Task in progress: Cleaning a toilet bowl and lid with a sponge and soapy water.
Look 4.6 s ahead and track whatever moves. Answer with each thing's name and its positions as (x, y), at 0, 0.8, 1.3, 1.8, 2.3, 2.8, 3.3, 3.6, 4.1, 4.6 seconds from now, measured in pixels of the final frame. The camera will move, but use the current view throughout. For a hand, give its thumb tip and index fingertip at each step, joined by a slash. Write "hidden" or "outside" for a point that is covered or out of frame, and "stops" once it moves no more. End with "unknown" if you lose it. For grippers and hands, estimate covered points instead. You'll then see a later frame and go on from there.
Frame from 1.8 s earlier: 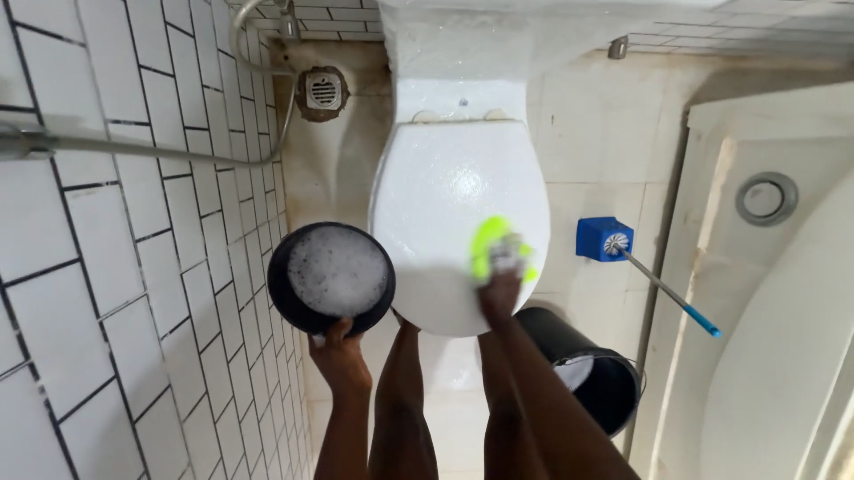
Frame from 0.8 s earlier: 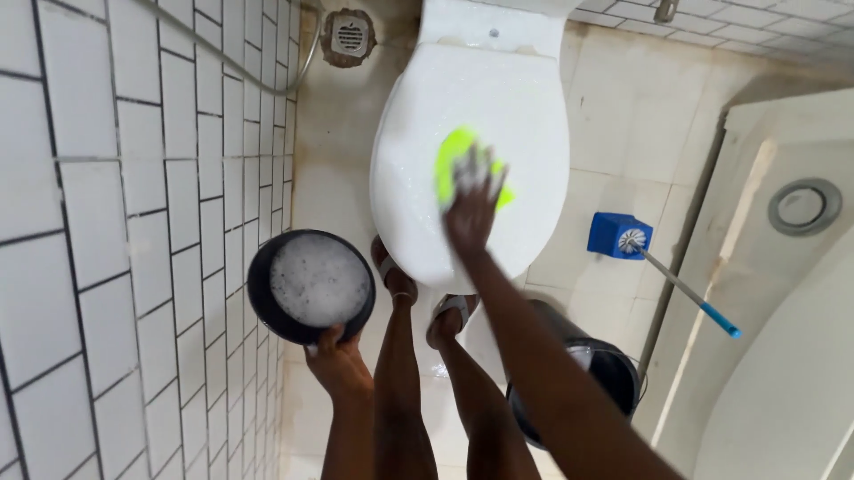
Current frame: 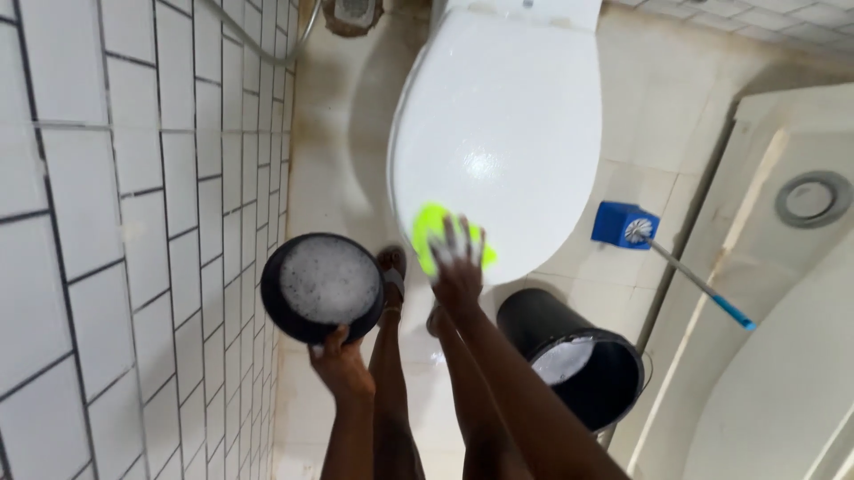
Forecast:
neon yellow-green sponge cloth: (444, 239) (494, 227) (430, 153) (473, 43) (530, 245) (602, 79) (558, 213) (590, 69) (471, 32) (516, 46)
small black bowl of soapy water: (323, 288) (335, 275) (345, 269) (352, 264) (402, 251) (424, 228) (461, 201) (526, 193) (508, 181) (508, 181)
left hand: (345, 326)/(322, 310) (349, 317)/(323, 300) (358, 310)/(333, 294) (359, 307)/(345, 293) (397, 298)/(374, 276) (404, 275)/(386, 258) (427, 247)/(410, 227) (473, 214)/(458, 189) (441, 150)/(437, 151) (437, 151)/(434, 150)
right hand: (440, 251)/(431, 236) (470, 237)/(486, 217) (412, 180)/(408, 143) (449, 62)/(459, 26) (502, 250)/(529, 232) (578, 105)/(608, 86) (528, 224)/(554, 203) (558, 87)/(586, 48) (476, 64)/(465, 23) (534, 48)/(525, 23)

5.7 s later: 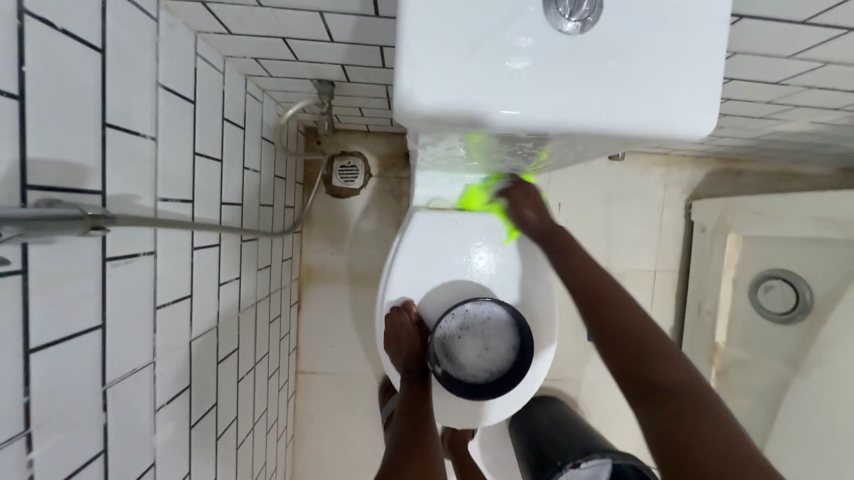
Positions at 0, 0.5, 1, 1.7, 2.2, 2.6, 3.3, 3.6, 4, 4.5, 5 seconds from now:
neon yellow-green sponge cloth: (492, 199) (477, 197) (466, 187) (505, 189) (499, 206) (478, 192) (435, 192) (498, 194) (416, 184) (537, 212) (550, 298)
left hand: (413, 307)/(413, 308) (411, 310)/(411, 310) (406, 310)/(408, 310) (406, 308)/(406, 311) (411, 313)/(408, 312) (410, 312)/(409, 313) (415, 314)/(413, 317) (410, 310)/(409, 312) (409, 310)/(406, 309) (411, 310)/(409, 310) (406, 322)/(405, 324)
right hand: (503, 198)/(496, 196) (465, 215)/(475, 181) (419, 190)/(423, 187) (515, 201)/(515, 180) (478, 208)/(476, 183) (462, 212)/(456, 192) (444, 203)/(441, 202) (510, 212)/(514, 211) (428, 181)/(418, 178) (536, 227)/(532, 208) (548, 313)/(549, 295)

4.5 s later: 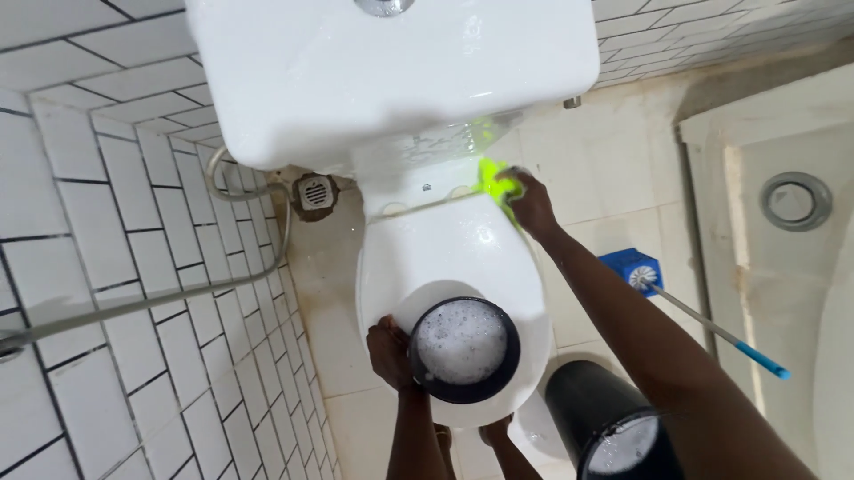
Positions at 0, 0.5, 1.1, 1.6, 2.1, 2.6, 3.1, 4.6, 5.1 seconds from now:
neon yellow-green sponge cloth: (499, 184) (537, 268) (531, 263) (485, 183) (385, 191) (431, 203) (357, 283) (541, 352) (525, 360)
small black bowl of soapy water: (464, 349) (464, 349) (464, 349) (464, 349) (464, 349) (464, 349) (464, 349) (464, 349) (443, 372)
left hand: (389, 322)/(390, 322) (387, 335)/(388, 337) (382, 336)/(383, 338) (386, 323)/(387, 320) (392, 315)/(394, 316) (419, 214)/(414, 195) (352, 307)/(346, 289) (455, 414)/(465, 409) (438, 385)/(429, 372)
right hand: (503, 199)/(493, 181) (539, 283)/(535, 265) (539, 285)/(536, 259) (500, 199)/(487, 177) (400, 195)/(369, 194) (448, 191)/(434, 167) (473, 242)/(460, 214) (542, 356)/(551, 334) (522, 372)/(543, 355)

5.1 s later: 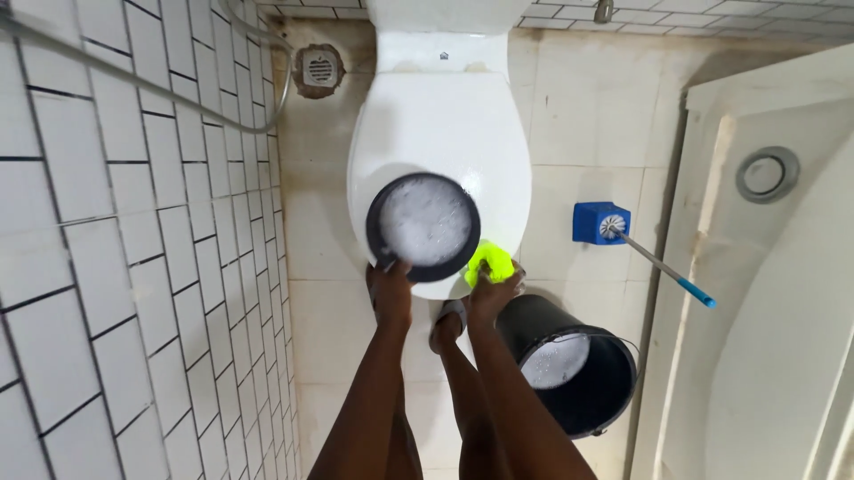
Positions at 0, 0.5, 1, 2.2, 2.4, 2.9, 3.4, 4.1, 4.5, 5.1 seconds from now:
neon yellow-green sponge cloth: (488, 264) (540, 292) outside (421, 260) (415, 255) (428, 249) (425, 256) (422, 258) (494, 228) (480, 242)
small black bowl of soapy water: (423, 227) (298, 364) (340, 318) (413, 266) (411, 262) (422, 257) (420, 264) (430, 258) (419, 217) outside
white toilet lid: (439, 184) (438, 223) (474, 23) outside stops
left hand: (407, 258)/(400, 249) (306, 384)/(303, 376) (353, 346)/(348, 336) (394, 297)/(392, 287) (393, 299)/(391, 283) (397, 296)/(386, 278) (390, 297)/(383, 272) (397, 289)/(392, 264) (385, 258)/(379, 229) outside
right hand: (483, 273)/(507, 261) (539, 286)/(551, 276) outside (424, 273)/(431, 249) (452, 213)/(470, 199) (477, 205)/(488, 194) (465, 249)/(465, 225) (437, 269)/(436, 235) (504, 225)/(493, 212) (505, 229)/(485, 217)

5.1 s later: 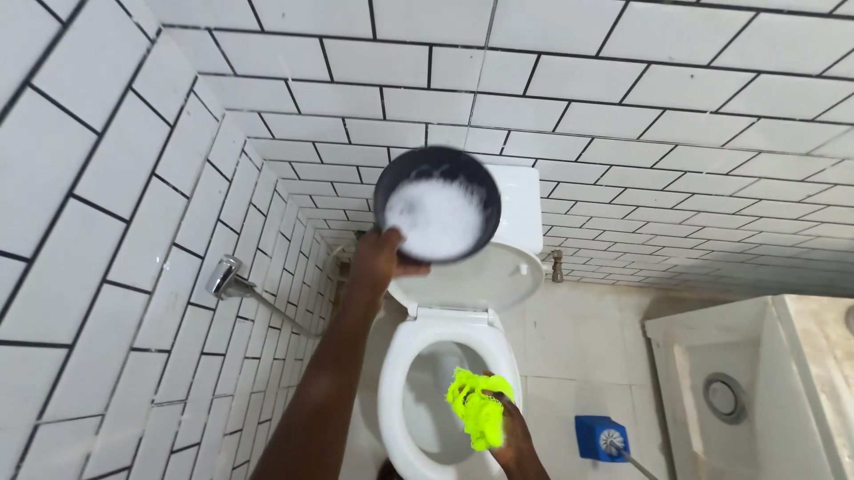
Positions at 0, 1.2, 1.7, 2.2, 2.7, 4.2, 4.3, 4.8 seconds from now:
neon yellow-green sponge cloth: (479, 407) (497, 251) (516, 263) (452, 276) (508, 286) (421, 273) (415, 286) (438, 273)
small black bowl of soapy water: (436, 205) (463, 185) stops
white toilet lid: (467, 277) (452, 253) (470, 255) stops
left hand: (399, 233)/(408, 236) (436, 215)/(443, 209) (455, 226)/(464, 210) (457, 223)/(465, 212) (456, 217)/(459, 210) (441, 224)/(450, 215) stops
right hand: (494, 393)/(481, 386) (503, 251)/(515, 250) (523, 259)/(529, 257) (471, 273)/(462, 271) (511, 282)/(520, 284) (392, 284)/(396, 299) (396, 291)/(401, 293) (377, 282)/(404, 268)

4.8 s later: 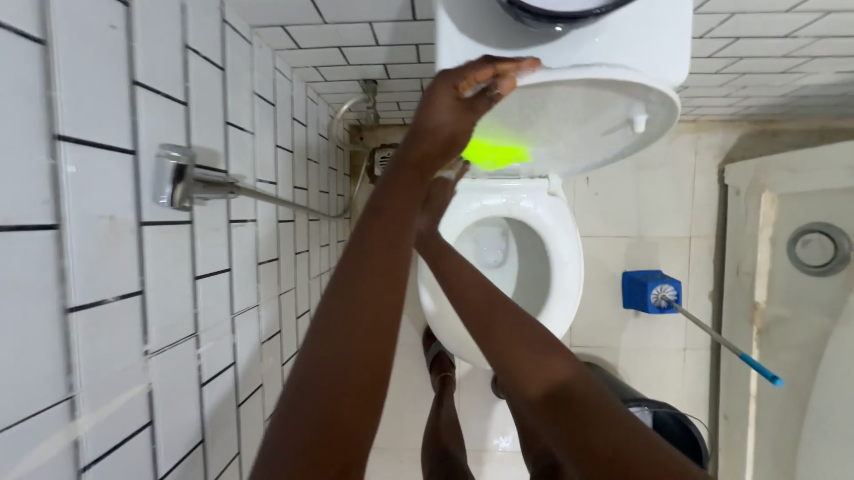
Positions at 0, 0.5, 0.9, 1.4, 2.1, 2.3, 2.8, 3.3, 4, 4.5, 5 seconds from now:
neon yellow-green sponge cloth: (492, 153) (543, 142) (524, 132) (487, 144) (616, 139) (621, 143) (543, 169) (465, 136) (536, 178) (508, 167) (547, 174)
white toilet lid: (556, 123) (555, 130) (559, 127) (575, 119) (558, 125) (552, 121) stops
left hand: (514, 82)/(533, 63) (474, 106)/(488, 87) (466, 111)/(465, 93) (476, 104)/(478, 91) (449, 138)/(449, 105) (470, 180)/(460, 155) (546, 188)/(518, 162) (453, 131)/(449, 127) (515, 191)/(522, 196) (467, 276)/(471, 273) (448, 319)/(429, 296)
right hand: (415, 172)/(449, 152) (530, 159)/(558, 142) (523, 138)/(537, 122) (506, 148)/(493, 150) (618, 136)/(627, 138) (612, 142)/(638, 137) (541, 187)/(545, 175) (541, 280)/(534, 264) (539, 186)/(538, 170) (494, 164)/(494, 166) (546, 180)/(559, 178)

